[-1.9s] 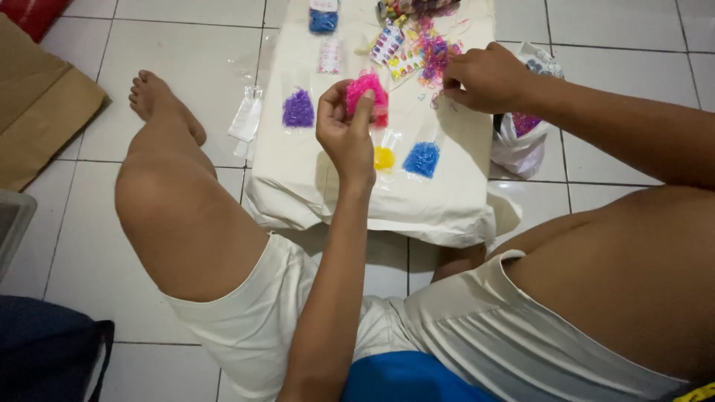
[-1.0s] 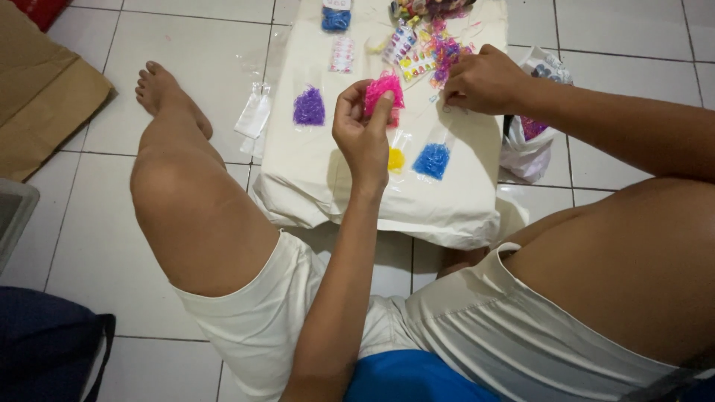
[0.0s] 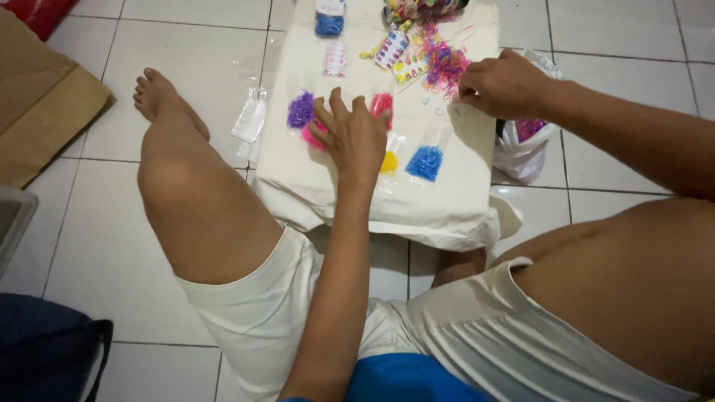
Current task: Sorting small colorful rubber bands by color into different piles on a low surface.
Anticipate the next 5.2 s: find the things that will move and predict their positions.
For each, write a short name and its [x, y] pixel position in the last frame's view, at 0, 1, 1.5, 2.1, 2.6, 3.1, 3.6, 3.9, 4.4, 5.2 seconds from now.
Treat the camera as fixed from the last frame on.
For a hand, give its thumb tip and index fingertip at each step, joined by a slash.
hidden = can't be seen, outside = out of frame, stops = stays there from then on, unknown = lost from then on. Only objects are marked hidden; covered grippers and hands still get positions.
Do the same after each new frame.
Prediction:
clear bag of red rubber bands: [382, 108] [440, 108] [444, 113] [447, 121] [445, 123] [398, 102] [364, 121] [354, 117] [364, 120] [361, 115]
left hand: [388, 115]/[364, 108] [439, 132]/[433, 97] [448, 135]/[440, 99] [451, 135]/[447, 101] [449, 134]/[443, 101] [405, 109]/[392, 88] [388, 127]/[365, 97] [388, 119]/[359, 88] [388, 128]/[360, 95] [310, 110]/[291, 105]
right hand: [466, 98]/[471, 93] [481, 85]/[474, 78] [505, 100]/[468, 91] [485, 132]/[452, 114] [492, 112]/[459, 108] [473, 85]/[462, 79] [454, 114]/[454, 105] [455, 117]/[456, 108] [457, 118]/[451, 106] [451, 114]/[449, 113]

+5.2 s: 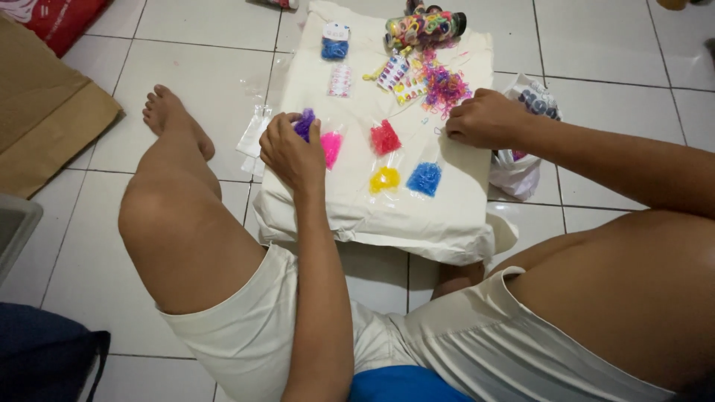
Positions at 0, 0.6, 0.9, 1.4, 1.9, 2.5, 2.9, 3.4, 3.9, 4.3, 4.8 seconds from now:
clear bag of purple rubber bands: [304, 124] [293, 108] [361, 111] [401, 124] [411, 135] [411, 135] [407, 133] [405, 136] [366, 120] [319, 118] [310, 122]
left hand: [318, 125]/[300, 120] [314, 100]/[276, 90] [385, 109]/[345, 81] [428, 134]/[392, 93] [432, 149]/[405, 104] [436, 149]/[411, 102] [435, 146]/[410, 104] [433, 146]/[414, 109] [389, 117]/[364, 94] [339, 115]/[311, 102] [326, 123]/[304, 113]
right hand: [454, 132]/[452, 131] [450, 126]/[445, 121] [446, 137]/[446, 132] [449, 135]/[448, 129] [439, 102]/[438, 99] [444, 116]/[441, 107] [454, 99]/[439, 110] [427, 133]/[426, 127] [445, 118]/[434, 115] [441, 129]/[436, 126] [439, 133]/[436, 128]

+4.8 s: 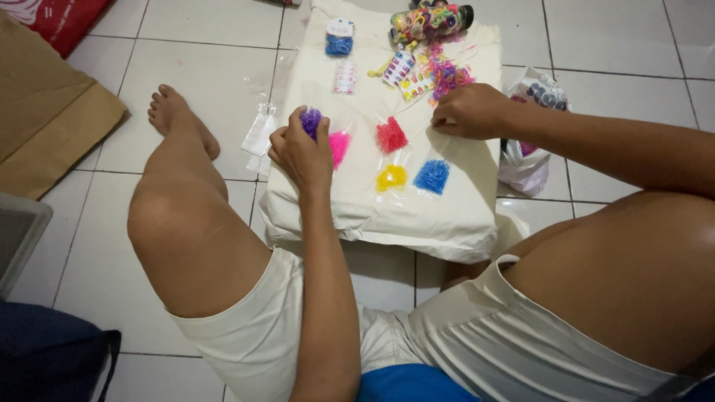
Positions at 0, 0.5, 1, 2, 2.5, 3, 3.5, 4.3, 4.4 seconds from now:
clear bag of blue rubber bands: [431, 175] [431, 175] [431, 175] [442, 151] [457, 143] [460, 150] [451, 144] [386, 118] [406, 140]
left hand: [327, 121]/[304, 111] [359, 124]/[318, 96] [438, 189]/[420, 159] [447, 164]/[435, 143] [467, 155]/[458, 122] [465, 159]/[455, 127] [461, 150]/[448, 117] [400, 120]/[377, 97] [418, 146]/[406, 125]
right hand: [442, 129]/[439, 124] [445, 123]/[443, 119] [446, 128]/[443, 123] [474, 136]/[466, 129] [496, 140]/[474, 129] [495, 153]/[467, 128] [473, 138]/[452, 119] [441, 143]/[422, 135] [438, 141]/[434, 134]

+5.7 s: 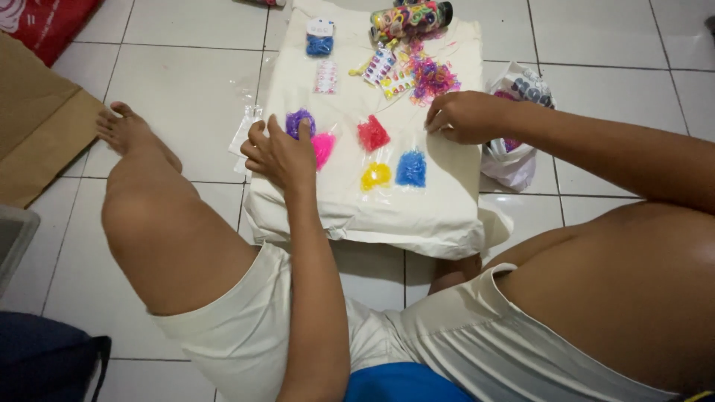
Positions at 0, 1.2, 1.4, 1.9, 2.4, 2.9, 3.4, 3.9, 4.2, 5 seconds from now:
clear bag of purple rubber bands: [299, 124] [374, 117] [376, 118] [377, 123] [383, 123] [301, 112] [286, 132] [281, 136] stops
left hand: [307, 124]/[277, 120] [392, 131]/[366, 91] [395, 131]/[367, 92] [402, 136]/[379, 93] [401, 133]/[386, 96] [322, 108]/[301, 95] [302, 123]/[286, 117] [386, 127]/[368, 118] [418, 167]/[386, 148] [421, 164]/[408, 148]
right hand: [443, 134]/[430, 134] [419, 88]/[413, 84] [418, 88]/[414, 83] [421, 111]/[405, 108] [405, 111]/[395, 116] [469, 77]/[467, 66] [432, 110]/[443, 105] [438, 125]/[440, 122] [445, 126]/[442, 116] [432, 129]/[434, 129]

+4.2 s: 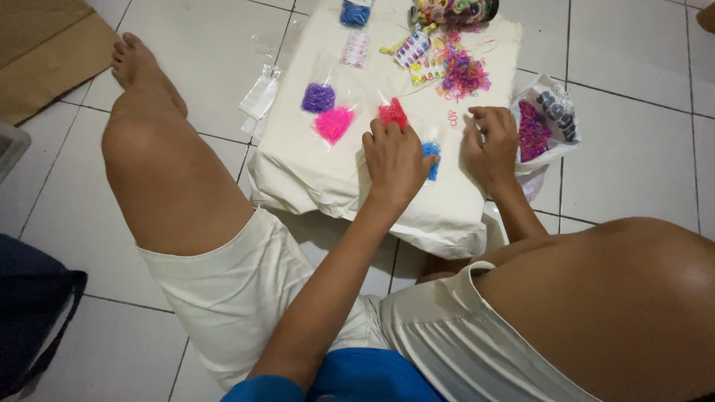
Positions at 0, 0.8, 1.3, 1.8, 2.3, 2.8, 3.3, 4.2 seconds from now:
clear bag of red rubber bands: [392, 114] [392, 114] [392, 114] [395, 114] [419, 105] [442, 131] [458, 143] [476, 145]
left hand: [434, 162]/[406, 137] [438, 159]/[428, 141] [431, 128]/[407, 118] [398, 119]/[382, 113] [427, 125]/[410, 87] [441, 161]/[430, 124] [441, 168]/[441, 132] [445, 172]/[447, 135]
right hand: [469, 126]/[469, 115] [455, 127]/[457, 127] [452, 125]/[460, 128] [453, 124]/[460, 128] [544, 53]/[547, 43] [473, 114]/[475, 116] [472, 140]/[464, 139] [475, 145]/[471, 140]

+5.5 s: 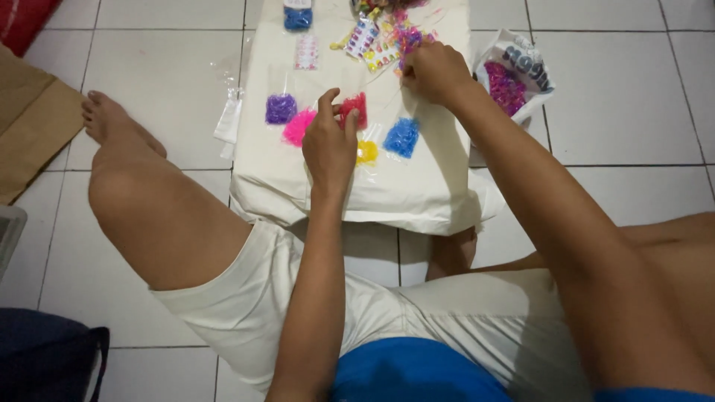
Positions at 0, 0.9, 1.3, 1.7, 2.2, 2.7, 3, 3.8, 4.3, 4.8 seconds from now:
right hand: [412, 79]/[409, 75] [369, 79]/[365, 86] [390, 93]/[366, 99] [369, 70]/[364, 60] [406, 64]/[401, 63] [411, 64]/[407, 60] [407, 57]/[403, 47] [399, 71]/[375, 70] [416, 56]/[369, 62] [407, 70]/[401, 71]

